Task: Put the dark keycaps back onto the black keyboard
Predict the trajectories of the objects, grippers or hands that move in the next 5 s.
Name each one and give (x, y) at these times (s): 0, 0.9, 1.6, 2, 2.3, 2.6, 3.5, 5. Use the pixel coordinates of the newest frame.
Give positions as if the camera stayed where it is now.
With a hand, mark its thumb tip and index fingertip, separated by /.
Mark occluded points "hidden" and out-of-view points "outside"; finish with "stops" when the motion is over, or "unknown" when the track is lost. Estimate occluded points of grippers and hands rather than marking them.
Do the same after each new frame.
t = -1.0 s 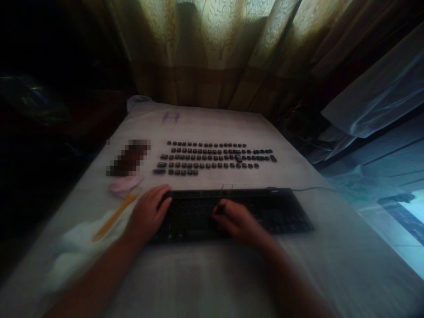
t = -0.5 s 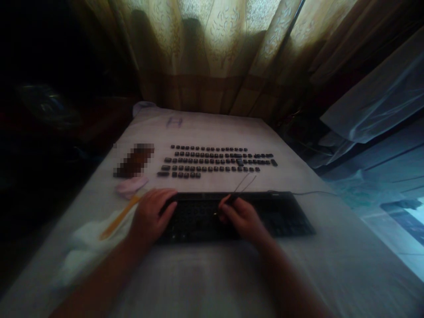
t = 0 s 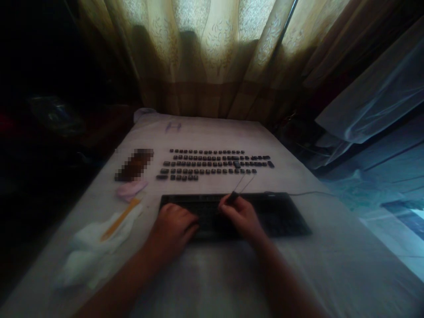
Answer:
wire keycap puller with black handle: (233, 198) (196, 209) (211, 176) (207, 175) (206, 174) (218, 168) (244, 197) (225, 212)
dark keycap: (218, 215) (196, 214) (203, 179) stops
left hand: (195, 226)/(198, 222) (192, 219)/(196, 210) (165, 202)/(166, 190) (157, 194)/(158, 185) (157, 194)/(158, 185) (157, 194)/(158, 185) (159, 194)/(158, 184) (165, 197)/(166, 189)
right hand: (222, 206)/(221, 207) (199, 219)/(195, 216) (205, 183)/(203, 180) (202, 180)/(203, 177) (202, 180)/(202, 177) (211, 169)/(211, 173) (233, 202)/(233, 204) (220, 220)/(220, 227)

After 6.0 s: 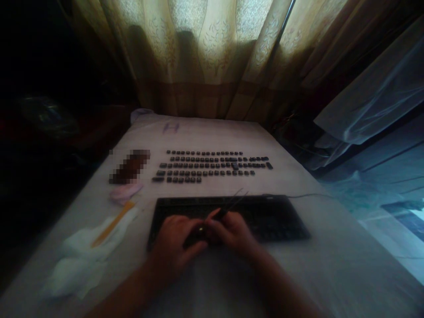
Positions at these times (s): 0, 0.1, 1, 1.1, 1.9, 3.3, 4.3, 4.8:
wire keycap puller with black handle: (221, 213) (219, 216) (209, 224) (204, 225) (213, 177) (254, 199) (231, 212) (224, 218)
dark keycap: (201, 231) (198, 233) (198, 224) (196, 225) (206, 180) stops
left hand: (204, 241)/(203, 225) (203, 238)/(202, 229) (191, 227)/(197, 220) (191, 228)/(198, 221) (166, 211)/(169, 201) (161, 203)/(163, 195) stops
right hand: (207, 222)/(206, 229) (205, 224)/(204, 231) (206, 226)/(201, 224) (202, 229)/(198, 223) (209, 181)/(207, 178) (254, 187)/(243, 202) (226, 220)/(223, 223) (221, 224)/(221, 229)

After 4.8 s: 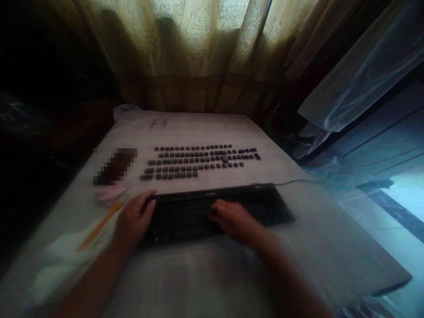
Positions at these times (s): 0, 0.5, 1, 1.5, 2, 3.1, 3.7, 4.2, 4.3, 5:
wire keycap puller with black handle: (214, 210) (229, 198) (221, 200) (217, 205) (193, 218) (209, 169) (208, 172) (227, 157) (235, 155) (249, 185)
dark keycap: hidden (215, 219) (203, 221) (194, 218) (192, 215) (203, 173) stops
left hand: (153, 201)/(154, 192) (154, 200)/(156, 193) (188, 223)/(188, 208) (192, 226)/(195, 219) (189, 225)/(193, 217) (151, 207)/(154, 197) (141, 199)/(143, 194) (142, 200)/(144, 196) (143, 198)/(144, 194) (145, 201)/(144, 194)
right hand: (212, 216)/(212, 221) (221, 204)/(219, 212) (213, 205)/(210, 213) (208, 209)/(202, 212) (199, 223)/(195, 221) (206, 176)/(205, 174) (204, 176)/(202, 173) (217, 158)/(215, 163) (225, 156)/(221, 164) (243, 186)/(240, 189)

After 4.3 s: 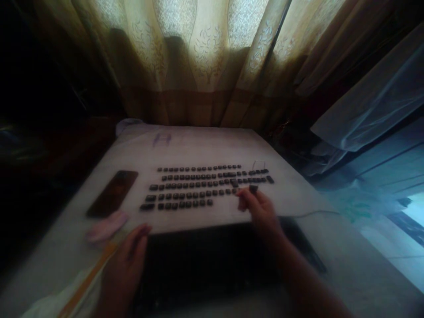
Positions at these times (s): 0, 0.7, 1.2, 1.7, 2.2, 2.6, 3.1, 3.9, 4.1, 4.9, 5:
wire keycap puller with black handle: (253, 189) (272, 230) (257, 243) (251, 253) (248, 258) (247, 252) (258, 245) (258, 270) (263, 272) (234, 226) (235, 205)
dark keycap: hidden hidden hidden hidden hidden hidden (241, 274) (230, 274) (228, 268) (227, 227) (226, 205)
left hand: (143, 239)/(145, 229) (145, 244)/(145, 230) (146, 244)/(146, 231) (147, 244)/(147, 231) (149, 245)/(148, 230) (153, 247)/(152, 230) (161, 257)/(162, 240) (225, 284)/(226, 271) (222, 284)/(221, 263) (201, 272)/(204, 250) (198, 274)/(201, 253)
right hand: (241, 191)/(236, 197) (266, 232)/(260, 233) (248, 254)/(245, 255) (247, 261)/(241, 263) (241, 272)/(237, 279) (243, 260)/(241, 267) (250, 252)/(245, 258) (244, 276)/(238, 273) (248, 271)/(243, 276) (231, 231)/(224, 224) (232, 212)/(225, 206)

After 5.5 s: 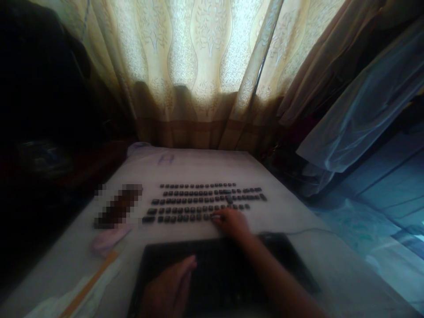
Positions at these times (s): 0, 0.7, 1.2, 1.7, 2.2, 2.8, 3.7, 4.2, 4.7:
black keyboard: (219, 277) (219, 277) (219, 277) (219, 277) (201, 267) (195, 265) (196, 276) stops
wire keycap puller with black handle: (223, 217) (225, 214) (266, 225) (300, 222) (270, 227) (219, 247) (216, 260) (228, 251) (216, 269)
dark keycap: hidden hidden hidden hidden hidden hidden hidden (206, 276) (194, 289)
left hand: (188, 279)/(195, 261) (189, 278)/(197, 261) (194, 291)/(200, 273) (205, 309)/(207, 288) (179, 300)/(183, 279) (186, 300)/(188, 281) (186, 295)/(191, 277) (188, 298)/(190, 277) (194, 299)/(195, 282)
right hand: (215, 218)/(213, 215) (219, 215)/(216, 209) (260, 222)/(249, 225) (285, 219)/(282, 226) (266, 224)/(263, 232) (213, 255)/(210, 256) (210, 267)/(207, 269) (220, 253)/(217, 256) (207, 275)/(203, 279)

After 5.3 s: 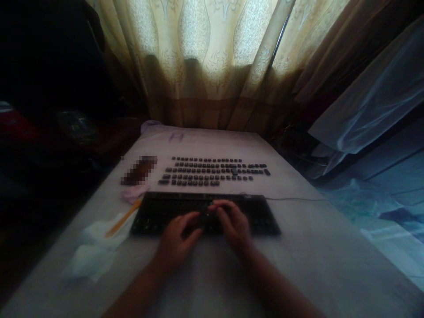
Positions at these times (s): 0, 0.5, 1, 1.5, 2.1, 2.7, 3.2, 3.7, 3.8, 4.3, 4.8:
wire keycap puller with black handle: (222, 208) (205, 227) (203, 231) (224, 199) (231, 181) (251, 177) (246, 189) (239, 203) (239, 205) (240, 205) (237, 212)
dark keycap: (202, 221) (197, 224) (198, 225) (219, 198) (223, 184) stops
left hand: (198, 230)/(199, 218) (195, 227)/(197, 217) (194, 228)/(199, 218) (189, 223)/(192, 214) (188, 221)/(191, 213) (187, 222)/(191, 215) (186, 222)/(190, 215) (187, 224)/(191, 217) (187, 224)/(191, 217) (189, 225)/(193, 220) (196, 232)/(197, 217)
right hand: (219, 209)/(215, 207) (199, 232)/(197, 224) (202, 229)/(197, 221) (219, 202)/(215, 196) (225, 186)/(222, 183) (240, 172)/(234, 179) unknown

